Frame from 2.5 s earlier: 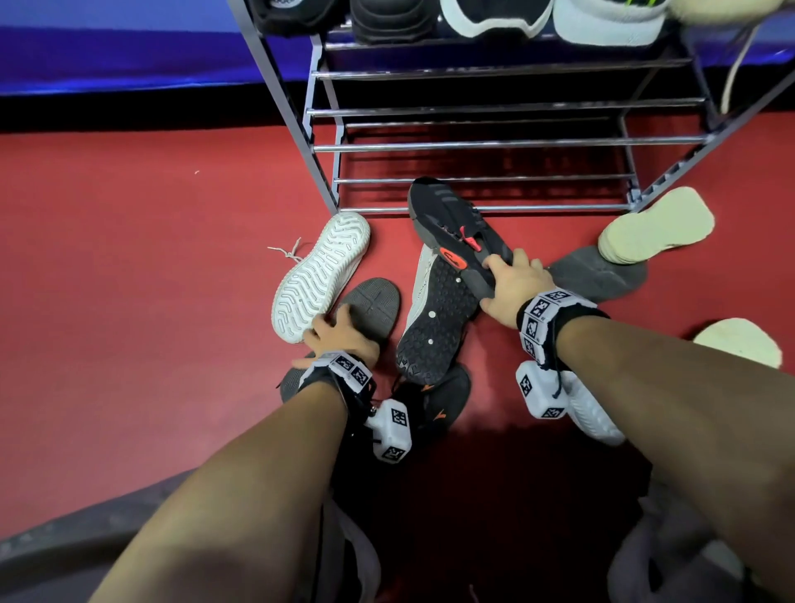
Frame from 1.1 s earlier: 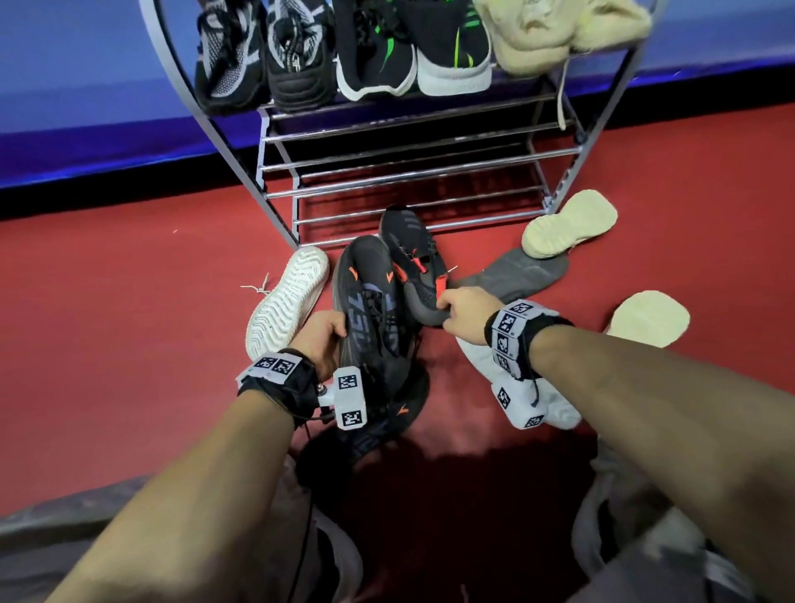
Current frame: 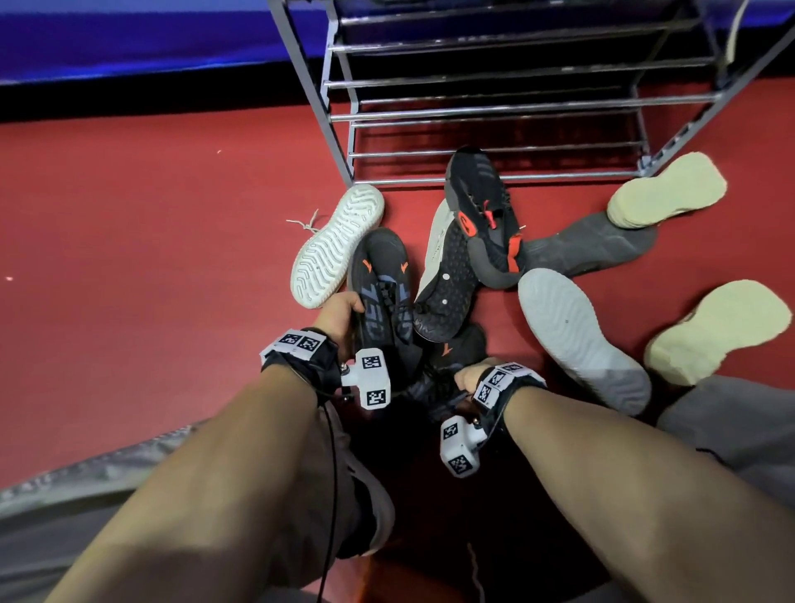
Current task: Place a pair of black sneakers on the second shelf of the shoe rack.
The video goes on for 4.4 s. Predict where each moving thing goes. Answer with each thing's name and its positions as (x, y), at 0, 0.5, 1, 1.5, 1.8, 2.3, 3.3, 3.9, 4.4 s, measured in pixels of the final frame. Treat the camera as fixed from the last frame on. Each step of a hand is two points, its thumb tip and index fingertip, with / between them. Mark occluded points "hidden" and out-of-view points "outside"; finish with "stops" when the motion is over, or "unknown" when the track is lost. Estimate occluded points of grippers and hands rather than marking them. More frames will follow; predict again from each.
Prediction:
black sneaker with grey lettering: (384, 311) (393, 313) (402, 318) (447, 270) (415, 198) (391, 111) (373, 85) (362, 71) (361, 71)
black sneaker with grey lettering: (441, 375) (469, 392) (494, 390) (524, 299) (494, 226) (462, 133) (448, 98) (419, 88) (420, 84)
left hand: (367, 317)/(375, 306) (383, 306)/(398, 310) (392, 329)/(384, 305) (426, 268)/(424, 259) (389, 211)/(402, 200) (377, 135)/(377, 121) (381, 140)/(362, 134) (353, 117)/(350, 113) (351, 119)/(351, 114)
right hand: (440, 381)/(470, 382) (473, 384)/(495, 386) (507, 356)/(515, 355) (549, 260)/(549, 265) (525, 211)/(536, 182) (493, 122)/(503, 76) (469, 119)/(468, 100) (429, 97)/(441, 86) (427, 105)/(441, 76)

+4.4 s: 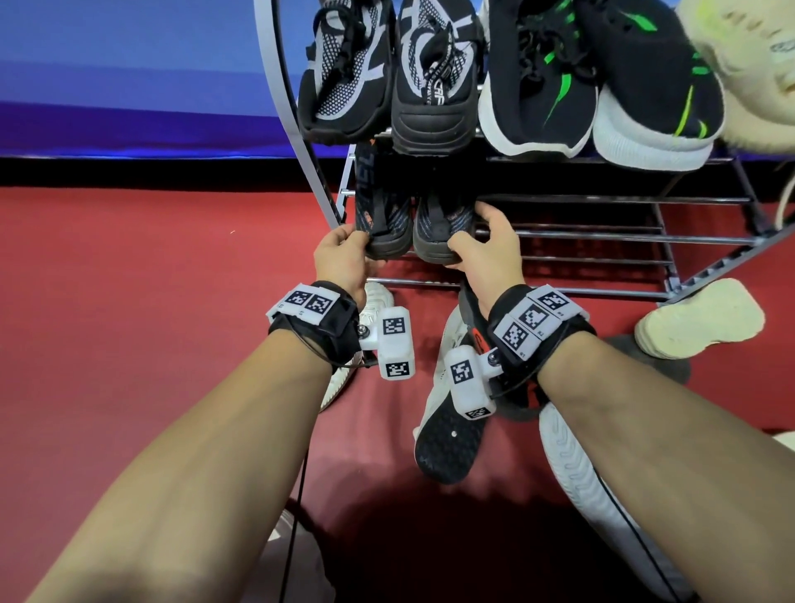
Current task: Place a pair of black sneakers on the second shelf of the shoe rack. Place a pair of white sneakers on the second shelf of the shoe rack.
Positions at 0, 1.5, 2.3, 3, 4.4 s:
white lace-up sneaker: (599, 500) (599, 500) (599, 500) (590, 473) (521, 394)
left hand: (368, 235)/(369, 232) (372, 242)/(378, 255) (541, 439)/(551, 449) (526, 510)/(533, 517) (539, 494)/(551, 422)
right hand: (450, 236)/(466, 202) (457, 263)/(476, 229) (680, 458)/(675, 429) (619, 514)/(622, 488) (600, 467)/(587, 454)

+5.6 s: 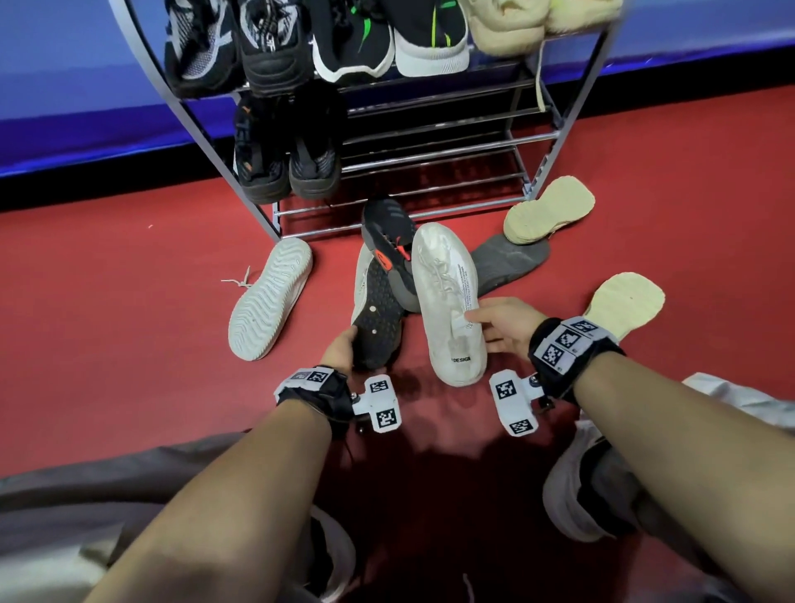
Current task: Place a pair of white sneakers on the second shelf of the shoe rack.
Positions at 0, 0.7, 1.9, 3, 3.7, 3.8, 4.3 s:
white lace-up sneaker: (448, 303) (461, 306) (425, 298) (379, 281) (379, 281) (375, 282) (415, 247)
white sneaker with black sole: (376, 311) (374, 306) (385, 334) stops
white lace-up sneaker: (270, 298) (270, 298) (270, 298) (298, 306) (285, 308) (287, 307) (322, 267)
left hand: (363, 325)/(379, 337) (398, 352)/(369, 330) (330, 325)/(331, 320) (258, 341)/(271, 327) (237, 358)/(238, 354) (235, 359)/(239, 354) (271, 325)/(276, 307)
right hand: (465, 319)/(457, 315) (474, 321)/(470, 318) (442, 308)/(436, 306) (393, 291)/(391, 291) (392, 293)/(389, 295) (389, 293)/(386, 294) (427, 249)/(424, 248)

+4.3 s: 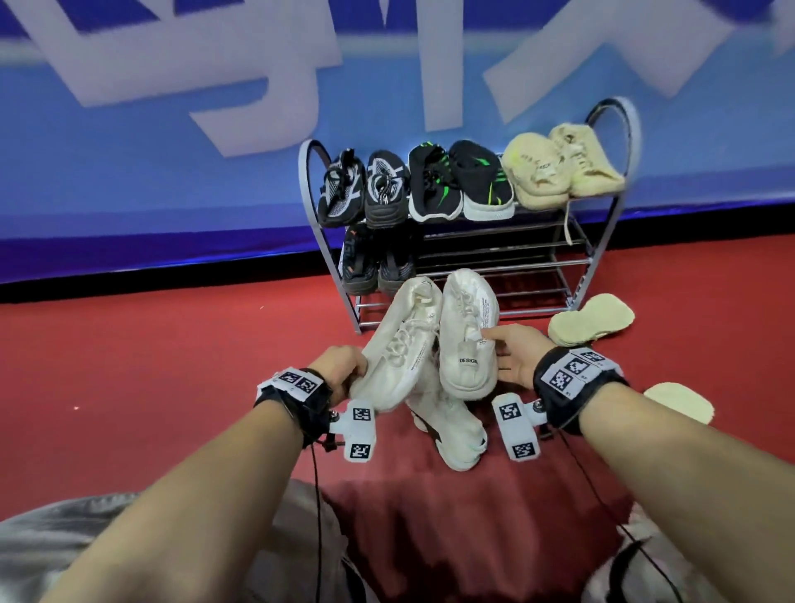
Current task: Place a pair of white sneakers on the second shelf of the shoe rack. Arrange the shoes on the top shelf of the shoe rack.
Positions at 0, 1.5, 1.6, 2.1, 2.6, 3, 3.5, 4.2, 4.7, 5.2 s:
white lace-up sneaker: (468, 333) (486, 257) (483, 258) (487, 262) (485, 256) (480, 254) (481, 255) (474, 245) stops
white lace-up sneaker: (397, 343) (445, 260) (443, 259) (444, 263) (443, 259) (439, 259) (439, 258) (436, 254) (436, 254) hidden
left hand: (356, 381)/(361, 369) (431, 280)/(439, 267) (431, 276)/(439, 264) (441, 275)/(433, 280) (440, 275)/(442, 283) (437, 272)/(439, 282) (440, 278)/(443, 284) (423, 274)/(424, 273) (357, 203)/(359, 202) (326, 215)/(326, 209)
right hand: (478, 336)/(475, 336) (499, 238)/(495, 255) (491, 238)/(495, 251) (494, 260)/(506, 256) (498, 259)/(494, 254) (491, 252)/(485, 248) (491, 250)/(485, 250) (464, 263)/(466, 243) (410, 206)/(407, 181) (400, 199)/(395, 181)

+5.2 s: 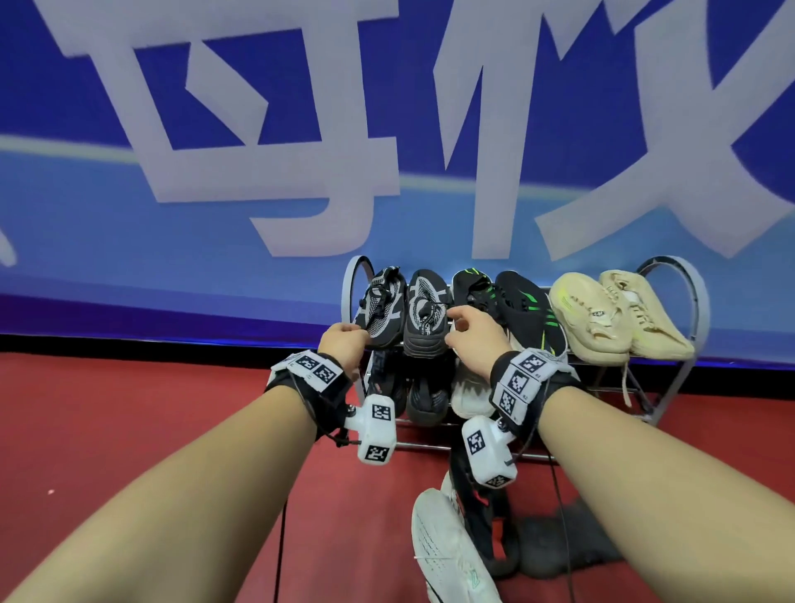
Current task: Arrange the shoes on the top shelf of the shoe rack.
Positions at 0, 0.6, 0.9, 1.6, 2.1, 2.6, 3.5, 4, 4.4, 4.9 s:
black and white mesh sneaker: (383, 308) (383, 309) (385, 294) (401, 275) (407, 274) (417, 277) (383, 316) (384, 312) stops
left hand: (367, 339)/(368, 331) (377, 333)/(379, 335) (382, 310)/(385, 305) (343, 250)/(370, 235) (362, 226)/(352, 185) (413, 307)/(402, 294) (370, 336)/(377, 334) (376, 331)/(378, 335) (376, 336)/(374, 334) (372, 334)/(371, 333)
right hand: (450, 335)/(445, 312) (430, 352)/(411, 332) (430, 352)/(416, 333) (450, 288)/(450, 248) (445, 296)/(448, 284) (425, 287)/(422, 299) (435, 362)/(420, 326) (432, 356)/(426, 328) (435, 355)/(428, 332) (435, 353)/(424, 334)

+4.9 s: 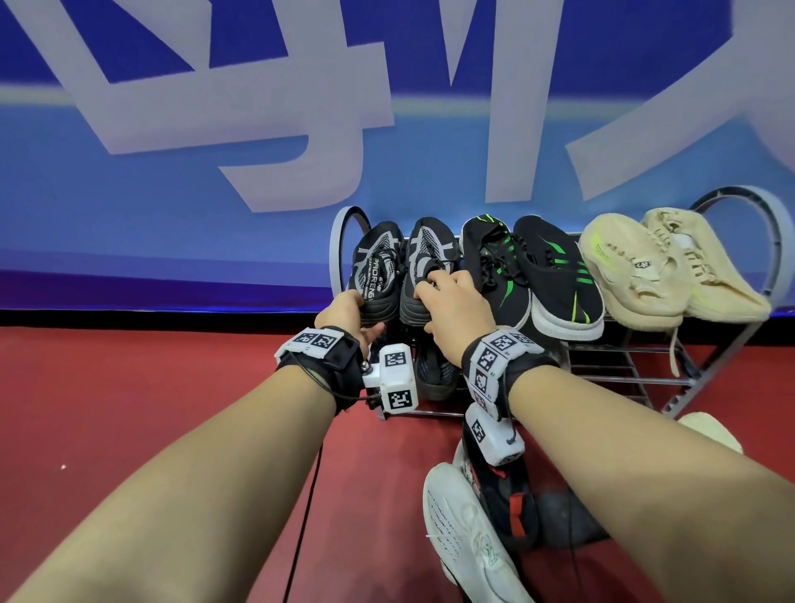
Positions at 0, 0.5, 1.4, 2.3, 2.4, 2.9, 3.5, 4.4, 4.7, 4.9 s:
black and white mesh sneaker: (378, 271) (388, 256) (386, 274) stops
black and white mesh sneaker: (429, 267) (519, 299) stops
black sneaker with green stripes: (494, 269) (494, 269) (506, 273) (501, 259) (490, 255) (484, 230) (510, 235) (494, 269) (505, 271) (507, 268)
black sneaker with green stripes: (559, 276) (559, 276) (579, 273) (595, 283) (607, 286) (659, 294) (659, 294) (593, 278) (590, 277) (596, 268)
left hand: (366, 303)/(365, 301) (397, 273)/(399, 272) (506, 316)/(513, 329) (472, 279)/(480, 279) (455, 272)/(464, 269) (411, 217)/(412, 209) (439, 152)/(446, 179) (492, 298)/(499, 296) (502, 301)/(510, 300) (506, 304)/(515, 302)
right hand: (441, 322)/(427, 300) (469, 310)/(453, 268) (556, 337)/(548, 282) (564, 310)/(571, 255) (575, 298)/(585, 236) (557, 248)/(577, 184) (549, 275)/(541, 281) (535, 345)/(536, 272) (567, 338)/(545, 285) (565, 321)/(563, 269)

